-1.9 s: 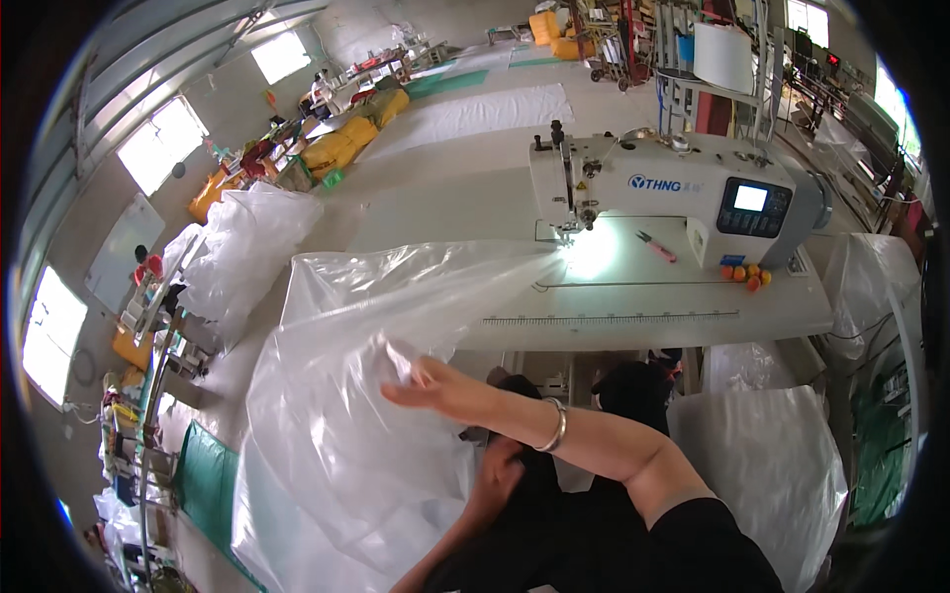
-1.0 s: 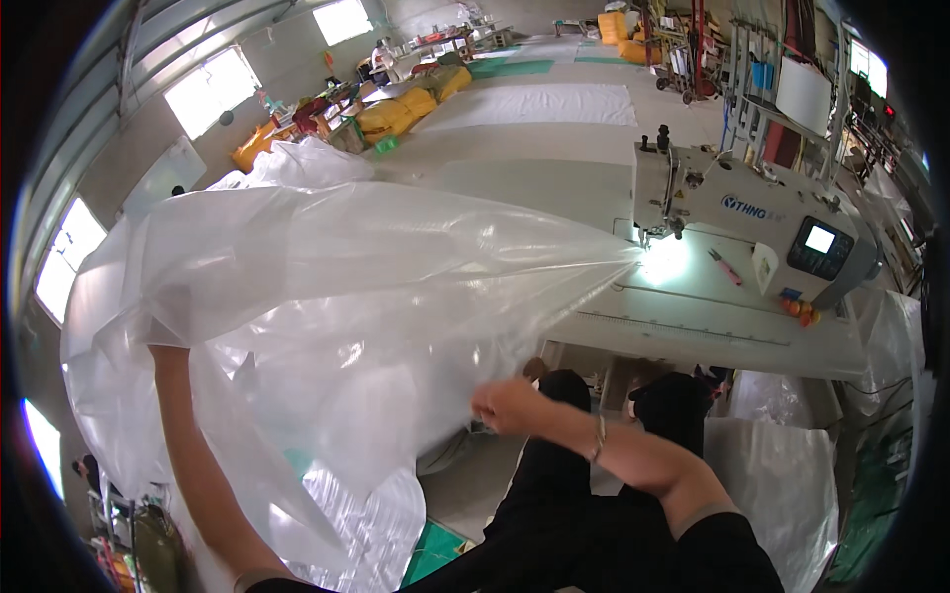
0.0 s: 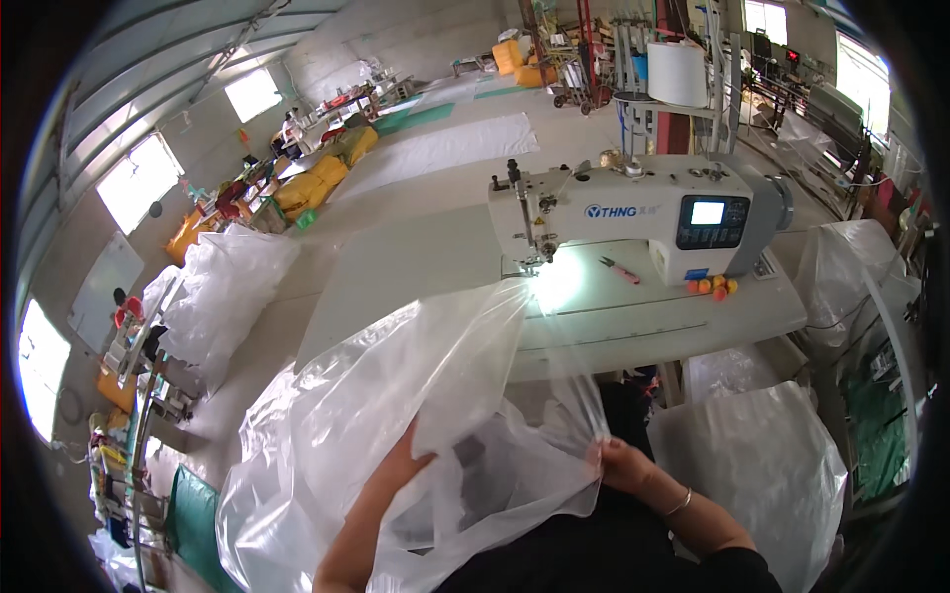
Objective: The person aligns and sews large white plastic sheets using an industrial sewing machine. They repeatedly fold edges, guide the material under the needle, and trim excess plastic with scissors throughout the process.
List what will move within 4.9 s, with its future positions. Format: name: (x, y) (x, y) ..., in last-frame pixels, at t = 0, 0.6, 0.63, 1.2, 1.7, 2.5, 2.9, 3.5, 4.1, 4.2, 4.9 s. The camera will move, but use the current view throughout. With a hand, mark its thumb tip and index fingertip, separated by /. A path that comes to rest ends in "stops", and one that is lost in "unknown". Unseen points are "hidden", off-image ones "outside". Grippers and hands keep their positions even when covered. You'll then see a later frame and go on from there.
large translucent white plastic sheet: (408, 430) (415, 419) (412, 421) (419, 424) (430, 415) (434, 429) (440, 421) (437, 429) (434, 428) (432, 425) (427, 417)
left hand: (422, 448)/(411, 414) (379, 422)/(362, 389) (380, 417)/(364, 386) (376, 389)/(370, 364) (486, 494)/(485, 486) (376, 509)/(374, 501) (491, 480)/(493, 451) (548, 460)/(552, 437) (561, 361)/(560, 346) (542, 341)/(540, 316) (535, 306)/(533, 299)
right hand: (588, 445)/(580, 445) (561, 357)/(566, 354) (557, 338)/(562, 336) (537, 277)/(547, 281) (522, 407)/(512, 414) (502, 485)/(492, 493) (532, 529)/(540, 521) (568, 415)/(559, 412) (564, 423)/(555, 422) (567, 423)/(558, 419) (542, 283)/(553, 290)

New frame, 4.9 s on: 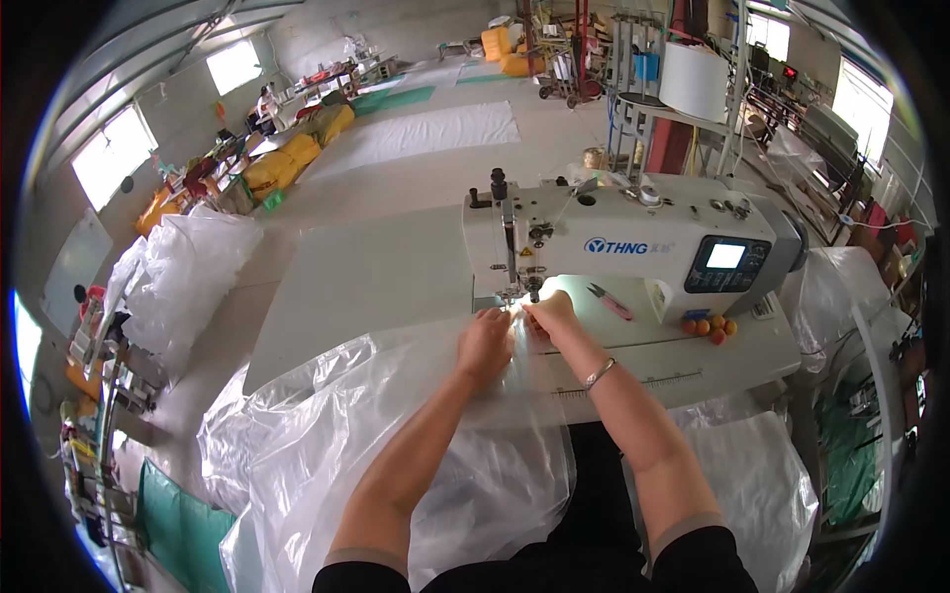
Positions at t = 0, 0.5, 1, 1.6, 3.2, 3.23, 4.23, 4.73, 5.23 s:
left hand: (509, 333)/(508, 325) (511, 327)/(508, 317) (514, 330)/(514, 324) (514, 328)/(515, 324) (508, 323)/(515, 305) (510, 324)/(518, 308) (509, 333)/(511, 329) (513, 348)/(508, 331) (490, 332)/(492, 316)
right hand: (519, 305)/(530, 314) (522, 315)/(523, 315) (530, 315)/(536, 320) (526, 327)/(525, 318) (527, 341)/(524, 332) (525, 342)/(523, 330) (531, 372)/(537, 368) (519, 405)/(518, 387) (507, 370)/(510, 354)

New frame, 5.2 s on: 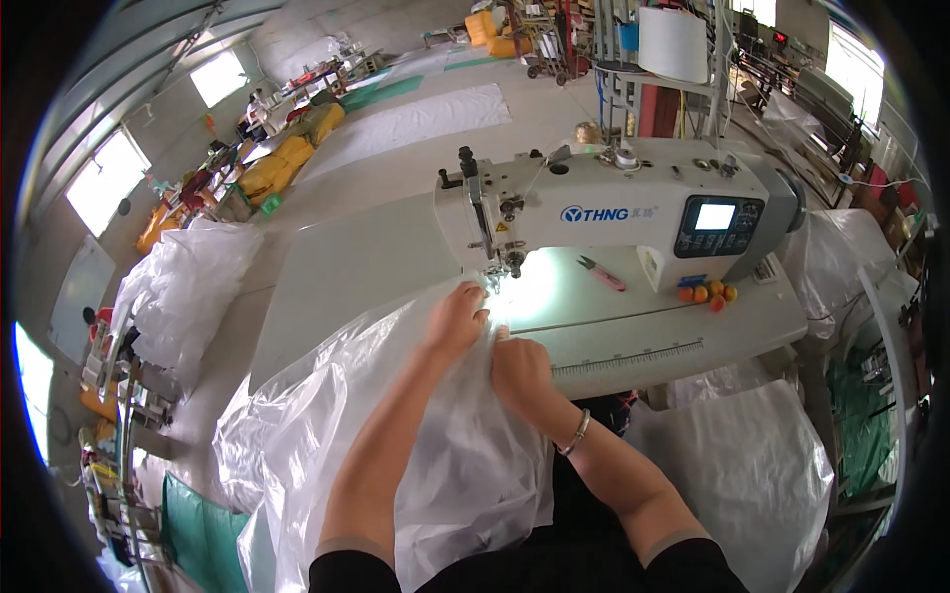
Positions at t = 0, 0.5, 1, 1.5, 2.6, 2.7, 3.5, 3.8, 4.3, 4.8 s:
large translucent white plastic sheet: (386, 437) (369, 454) (366, 474) (371, 480) (382, 492) (384, 492) (393, 503) (397, 507) (382, 494) (372, 504)
left hand: (484, 313)/(485, 297) (434, 519)/(429, 493) (477, 519)/(469, 498) (472, 530)/(466, 520) (410, 566)/(416, 553) (417, 562)/(423, 547) (465, 529)/(458, 513) (485, 549)/(471, 511) (489, 540)/(494, 521) (491, 532)/(491, 529)
right hand: (502, 350)/(506, 333) (506, 326)/(512, 308) (479, 515)/(490, 511) (523, 532)/(527, 534) (455, 552)/(461, 555) (456, 552)/(462, 556) (469, 574)/(458, 564) outside (531, 535)/(544, 533) (501, 544)/(501, 536)

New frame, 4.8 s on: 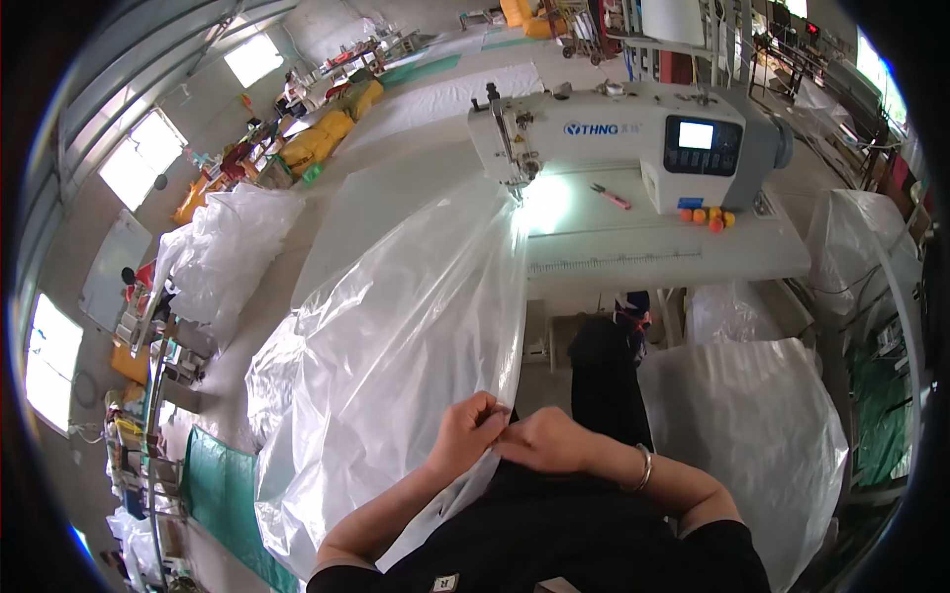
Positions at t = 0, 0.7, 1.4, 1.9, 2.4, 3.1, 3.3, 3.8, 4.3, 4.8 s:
large translucent white plastic sheet: (393, 378) (391, 357) (400, 335) (400, 319) (401, 320) (387, 336) (383, 343) (414, 343) (426, 345) (429, 337)
left hand: (501, 417)/(502, 416) (514, 438)/(511, 433) (514, 415)/(516, 393) (484, 428)/(486, 405) (443, 457)/(420, 426) (259, 421)/(266, 389) (236, 408)/(239, 395) (271, 365)/(273, 365) (271, 366)/(273, 363) (545, 391)/(525, 347)
right hand: (510, 429)/(511, 423) (531, 303)/(535, 303) (528, 321)/(530, 299) (531, 265)/(533, 262) (524, 229)/(528, 228) (473, 300)/(453, 290) (486, 369)/(472, 357) (545, 416)/(527, 416) (556, 460)/(555, 461) (542, 446)/(562, 440)

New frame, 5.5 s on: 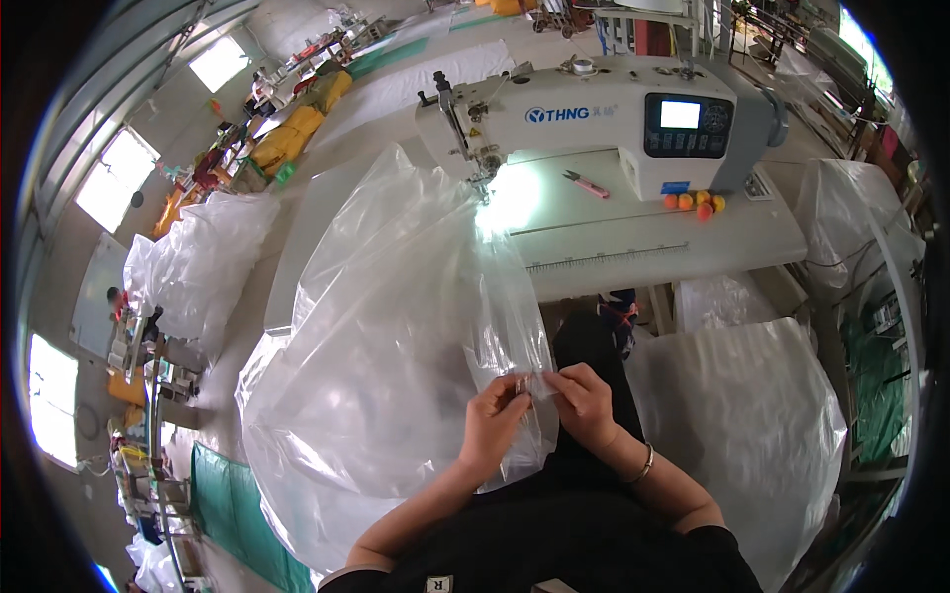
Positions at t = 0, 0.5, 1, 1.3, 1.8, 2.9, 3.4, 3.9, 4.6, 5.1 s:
large translucent white plastic sheet: (386, 356) (381, 355) (367, 355) (373, 344) (373, 334) (364, 320) (365, 305) (366, 296) (358, 317) (356, 312)
left hand: (531, 396)/(528, 378) (517, 393)/(525, 383) (488, 370)/(491, 365) (512, 399)/(513, 394) (494, 407)/(502, 392) (491, 280)/(498, 266) (486, 258)/(492, 239) (480, 214)/(482, 200) (485, 247)/(486, 228) (456, 248)/(473, 225)
right hand: (555, 388)/(549, 374) (537, 400)/(525, 386) (494, 300)/(489, 305) (471, 370)/(469, 376) (504, 271)/(509, 267) (511, 283)/(515, 283) (498, 281)/(506, 285) (498, 246)/(501, 239) (489, 274)/(494, 273) (492, 244)/(482, 210)

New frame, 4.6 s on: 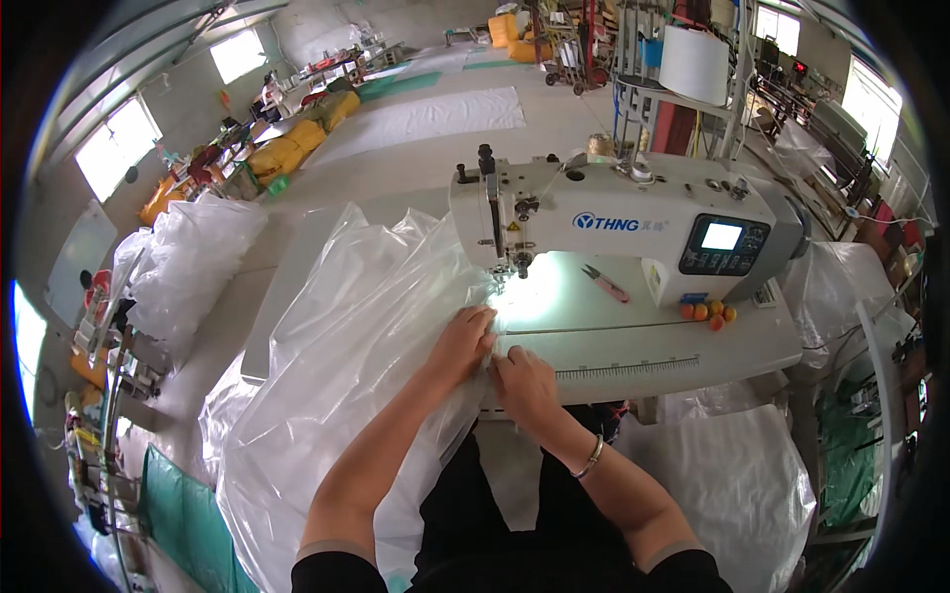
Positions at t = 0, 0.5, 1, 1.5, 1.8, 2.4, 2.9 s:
pink thread snips: (607, 283) (607, 283) (607, 283) (607, 283) (607, 283) (599, 280) (559, 298)
left hand: (492, 335)/(495, 315) (460, 331)/(481, 308) (478, 330)/(493, 318) (496, 325)/(505, 310) (494, 326)/(506, 311) (493, 327)/(493, 311) (478, 298)/(475, 284)
right hand: (495, 367)/(500, 365) (500, 334)/(496, 297) (509, 353)/(505, 347) (534, 270)/(532, 278) (530, 262)/(532, 268) (588, 279)/(594, 270) (560, 303)/(562, 298)

